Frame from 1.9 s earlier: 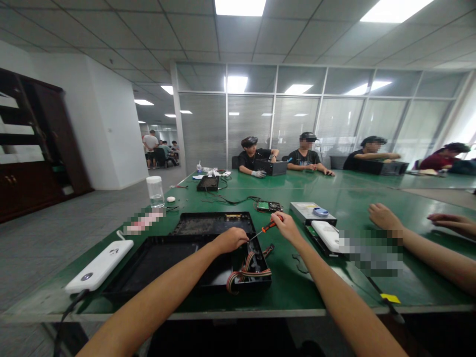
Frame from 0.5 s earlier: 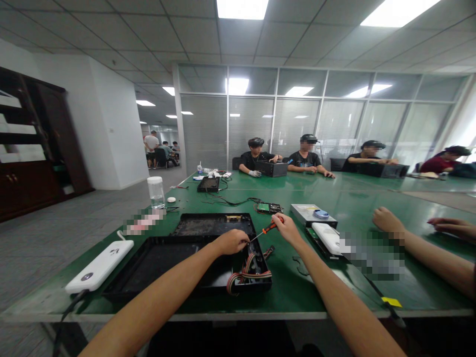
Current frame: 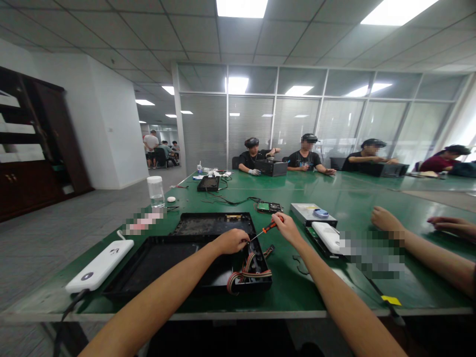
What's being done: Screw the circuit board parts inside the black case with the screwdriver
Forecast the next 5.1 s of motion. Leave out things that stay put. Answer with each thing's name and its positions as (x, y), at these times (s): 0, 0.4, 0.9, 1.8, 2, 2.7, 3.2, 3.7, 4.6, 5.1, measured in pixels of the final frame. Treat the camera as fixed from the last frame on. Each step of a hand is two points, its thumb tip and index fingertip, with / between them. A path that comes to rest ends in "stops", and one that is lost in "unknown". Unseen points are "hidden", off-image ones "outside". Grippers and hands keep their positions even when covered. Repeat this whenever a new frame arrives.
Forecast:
orange-handled screwdriver: (264, 230) (264, 230) (264, 230) (267, 223) (253, 287) (249, 248) (271, 231) (268, 227) stops
black case half with ribbon cables: (195, 265) (195, 265) (195, 265) (195, 265) (192, 264) (199, 248) (201, 225) stops
black case half with small gold board: (215, 226) (215, 226) (215, 226) (215, 226) (215, 224) (210, 222) (198, 263) stops
left hand: (245, 244)/(250, 244) (245, 244)/(250, 244) (246, 244)/(250, 244) (223, 245)/(217, 245) (223, 228)/(216, 229) (224, 246)/(223, 240) (210, 298)/(208, 293) unknown
right hand: (274, 217)/(273, 223) (274, 217)/(273, 223) (274, 217)/(274, 223) (262, 230)/(266, 235) (262, 285)/(262, 281) (260, 254)/(256, 249) (272, 235)/(273, 233) (265, 231)/(268, 236) stops

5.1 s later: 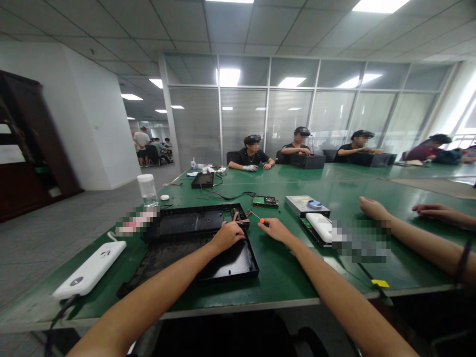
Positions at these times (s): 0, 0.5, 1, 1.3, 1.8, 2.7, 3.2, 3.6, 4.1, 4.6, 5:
orange-handled screwdriver: (263, 221) (264, 210) (259, 224) (259, 224) (257, 224) (250, 218) (276, 200) (247, 263) (268, 293) (272, 240) (274, 215)
black case half with ribbon cables: (195, 223) (195, 223) (195, 223) (195, 223) (195, 223) (195, 223) (195, 223) (193, 224) (197, 222) (202, 253) (194, 263)
black case half with small gold board: (193, 262) (193, 262) (193, 262) (193, 262) (193, 262) (193, 262) (193, 262) (192, 262) (214, 267) (212, 215) (209, 219)
left hand: (245, 238)/(244, 239) (243, 239)/(245, 242) (243, 239)/(244, 236) (242, 239)/(244, 236) (242, 239)/(243, 236) (241, 239)/(244, 234) (245, 248)/(246, 245) (232, 228)/(232, 220) (211, 232)/(212, 227) (209, 287)/(212, 280) (209, 294)/(207, 281)
right hand: (260, 225)/(261, 229) (270, 214)/(270, 212) (270, 210)/(269, 216) (268, 212)/(268, 217) (263, 214)/(264, 218) (253, 204)/(257, 212) (276, 205)/(275, 208) (247, 263)/(247, 264) (272, 289)/(274, 289) (247, 222)/(245, 225) (269, 216)/(271, 223)

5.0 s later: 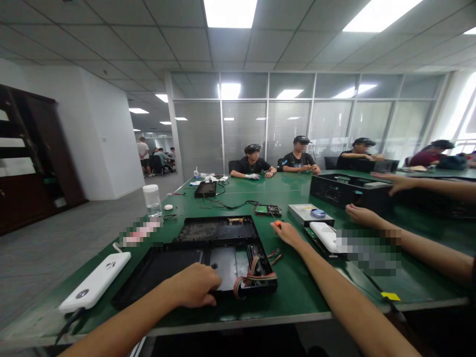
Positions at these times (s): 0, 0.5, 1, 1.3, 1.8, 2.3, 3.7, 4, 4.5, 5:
orange-handled screwdriver: (277, 224) (270, 227) (268, 230) (267, 230) (266, 230) (260, 234) stops
left hand: (214, 306)/(212, 293) (218, 241)/(213, 242) (215, 249)/(217, 240) (222, 248)/(225, 249) (222, 249)/(224, 248) (218, 254)/(224, 252) (222, 253)/(222, 255) (220, 254)/(223, 254) (225, 255)/(226, 250) (223, 255)/(223, 254)
right hand: (272, 225)/(275, 232) (264, 229)/(268, 240) (261, 231)/(264, 240) (261, 232)/(263, 240) (260, 234)/(264, 243) (256, 239)/(263, 246) (254, 241)/(259, 245) stops

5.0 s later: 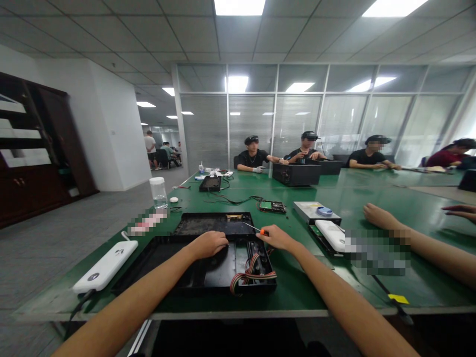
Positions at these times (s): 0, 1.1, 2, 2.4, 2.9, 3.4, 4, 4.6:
orange-handled screwdriver: (262, 231) (263, 230) (266, 219) (273, 221) (271, 223) (267, 225) (261, 230) (265, 231)
left hand: (226, 247)/(227, 246) (227, 244)/(229, 246) (246, 244)/(247, 245) (253, 238)/(255, 240) (252, 241)/(253, 243) stops
right hand: (258, 236)/(262, 240) (273, 214)/(272, 222) (275, 211)/(276, 215) (283, 207)/(281, 214) (279, 210)/(277, 215) (272, 214)/(272, 216) (263, 225)/(269, 221) (277, 218)/(275, 223)

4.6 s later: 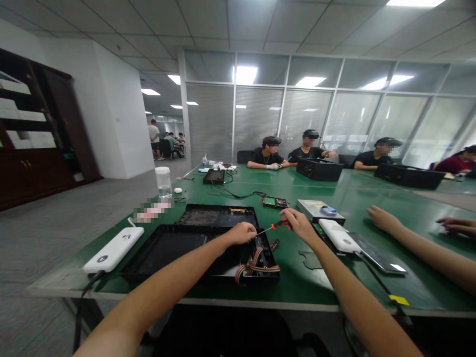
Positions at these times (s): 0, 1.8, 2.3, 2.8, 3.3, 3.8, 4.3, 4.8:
orange-handled screwdriver: (272, 226) hidden (280, 227) (273, 230) (274, 230) (274, 227) (283, 217) (285, 224)
black case half with small gold board: (219, 217) (215, 224) (206, 261) stops
left hand: (256, 237)/(257, 238) (231, 250)/(229, 244) (217, 295)/(215, 295) (234, 264)/(235, 259) (241, 243)/(243, 245) (257, 245)/(255, 245) (256, 247)/(257, 249) (255, 245)/(257, 242)
right hand: (286, 214)/(282, 219) (264, 240)/(262, 237) (280, 233)/(279, 232) (272, 235)/(274, 238) (273, 235)/(275, 238) (274, 234)/(276, 237) (285, 227)/(284, 220) (297, 210)/(295, 213)

